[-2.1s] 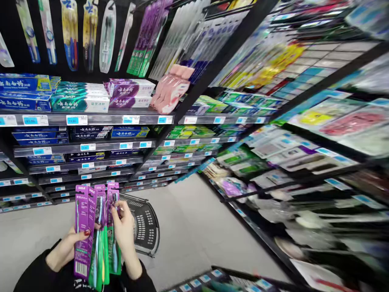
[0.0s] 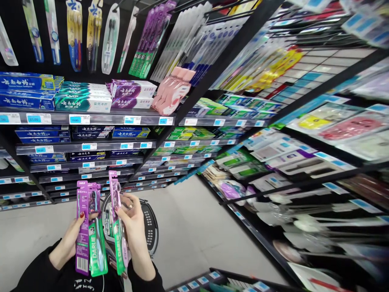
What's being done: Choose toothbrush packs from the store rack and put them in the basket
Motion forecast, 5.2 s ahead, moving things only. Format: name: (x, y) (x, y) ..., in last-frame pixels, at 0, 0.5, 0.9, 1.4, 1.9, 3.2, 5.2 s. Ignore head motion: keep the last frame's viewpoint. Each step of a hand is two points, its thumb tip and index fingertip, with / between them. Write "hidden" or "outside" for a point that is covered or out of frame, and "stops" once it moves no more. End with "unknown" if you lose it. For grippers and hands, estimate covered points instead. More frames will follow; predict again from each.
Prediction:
bunch of purple and green toothbrush packs: (94, 229) (92, 231) (92, 231) (95, 231) (90, 230) (130, 213) hidden
bunch of purple and green toothbrush packs: (149, 39) (149, 39) (149, 39) (149, 39) (149, 39) hidden (146, 50)
left hand: (87, 213)/(97, 214) (83, 216)/(94, 218) (86, 219)/(95, 221) (80, 216)/(94, 218) (94, 227)/(92, 206) unknown
right hand: (117, 206)/(124, 195) (107, 211)/(109, 203) (107, 213)/(107, 203) (107, 226)/(101, 223) (129, 204)/(123, 206) (127, 217)/(129, 213) (153, 28)/(150, 29)

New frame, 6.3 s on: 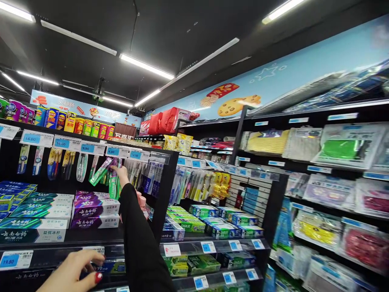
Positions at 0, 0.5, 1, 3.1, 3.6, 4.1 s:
bunch of purple and green toothbrush packs: (109, 175) (110, 178) (119, 182) (130, 191) (135, 190) (136, 192)
left hand: (96, 273)/(103, 259) (106, 175)/(106, 174) (123, 183)/(122, 179) (140, 194)/(134, 185) (145, 193)/(137, 184) (149, 204)/(140, 190)
right hand: (115, 164)/(115, 163) (112, 163)/(110, 162) (119, 163)/(116, 163) (126, 157)/(124, 155) (135, 157)/(130, 158) unknown

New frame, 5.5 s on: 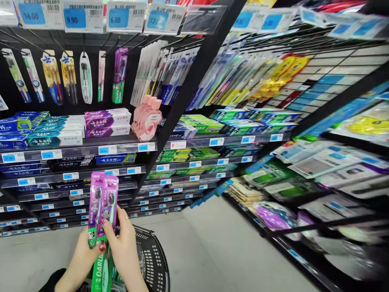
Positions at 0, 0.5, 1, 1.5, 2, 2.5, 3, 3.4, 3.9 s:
bunch of purple and green toothbrush packs: (103, 227) (107, 240) (117, 245) (127, 242) (118, 255) (128, 268) (122, 258) (120, 253) (120, 248)
left hand: (106, 242)/(105, 228) (108, 246)/(105, 228) (120, 256)/(116, 245) (135, 258)/(130, 248) (117, 267)/(112, 254) (135, 287)/(131, 270) (132, 280)/(125, 273) (124, 270)/(122, 260) (126, 264)/(125, 257)
right hand: (106, 219)/(108, 205) (118, 223)/(112, 216) (136, 224)/(129, 220) (140, 239)/(137, 226) (159, 234)/(153, 229) (140, 239)/(132, 235) (129, 256)/(130, 236) (143, 237)/(139, 231) (132, 235)/(125, 232)

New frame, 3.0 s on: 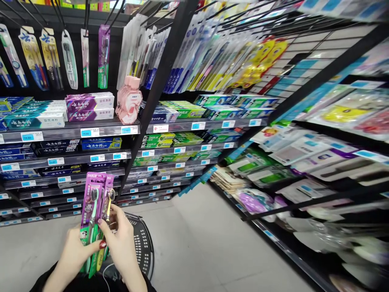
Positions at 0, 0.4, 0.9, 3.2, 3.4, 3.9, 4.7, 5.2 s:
bunch of purple and green toothbrush packs: (96, 223) (94, 218) (95, 215) (96, 224) (92, 223) (93, 208) (102, 217) (95, 217)
left hand: (103, 240)/(99, 237) (94, 230)/(95, 224) (97, 226)/(99, 222) (101, 235)/(106, 229) (101, 234)/(105, 230) (99, 229)/(103, 216) (94, 220)/(84, 198) (98, 220)/(94, 202)
right hand: (101, 220)/(105, 205) (116, 205)/(114, 201) (108, 205)/(102, 204) unknown

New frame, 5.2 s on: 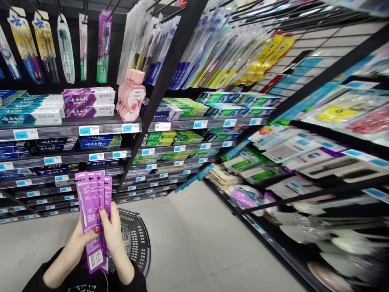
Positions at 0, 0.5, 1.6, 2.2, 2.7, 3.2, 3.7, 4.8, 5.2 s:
bunch of purple and green toothbrush packs: (94, 221) (97, 221) (94, 218) (94, 224) (95, 229) (94, 225) (92, 224) (85, 207) (95, 210)
left hand: (97, 226)/(93, 205) (101, 223)/(97, 204) (90, 214)/(84, 199) (88, 214)/(92, 210) (92, 217)/(95, 208) (88, 217)/(87, 201) (93, 220)/(94, 207) (80, 210)/(90, 203) (94, 213)/(97, 203)
right hand: (102, 206)/(100, 199) (100, 212)/(112, 198) (117, 202)/(110, 205) (99, 211)/(100, 204) (101, 210)/(102, 204) unknown

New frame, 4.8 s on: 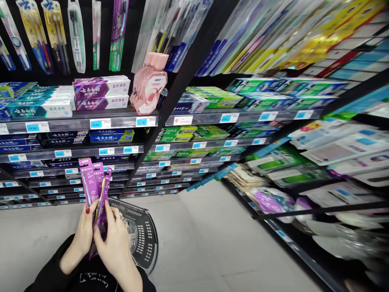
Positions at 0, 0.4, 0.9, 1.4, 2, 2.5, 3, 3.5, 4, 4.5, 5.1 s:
bunch of purple and green toothbrush packs: (95, 203) (106, 207) (106, 212) (104, 216) (103, 219) (97, 215) (104, 217) (103, 216) (107, 215) stops
left hand: (90, 206)/(100, 199) (104, 209)/(107, 200) (103, 214)/(98, 192) (104, 219)/(98, 193) (104, 220)/(97, 195) (96, 214)/(89, 193) (99, 217)/(89, 192) (99, 215)/(77, 190) (81, 200)/(79, 189) (100, 210)/(99, 207) (105, 211)/(109, 204)
right hand: (100, 225)/(104, 199) (118, 210)/(113, 206) (126, 210)/(121, 211) (116, 214)/(111, 220) (112, 223)/(112, 232) (133, 219)/(135, 210) (121, 213)/(126, 202) (105, 223)/(117, 201) (110, 219)/(120, 202) (112, 216)/(124, 201) (109, 213)/(110, 199)

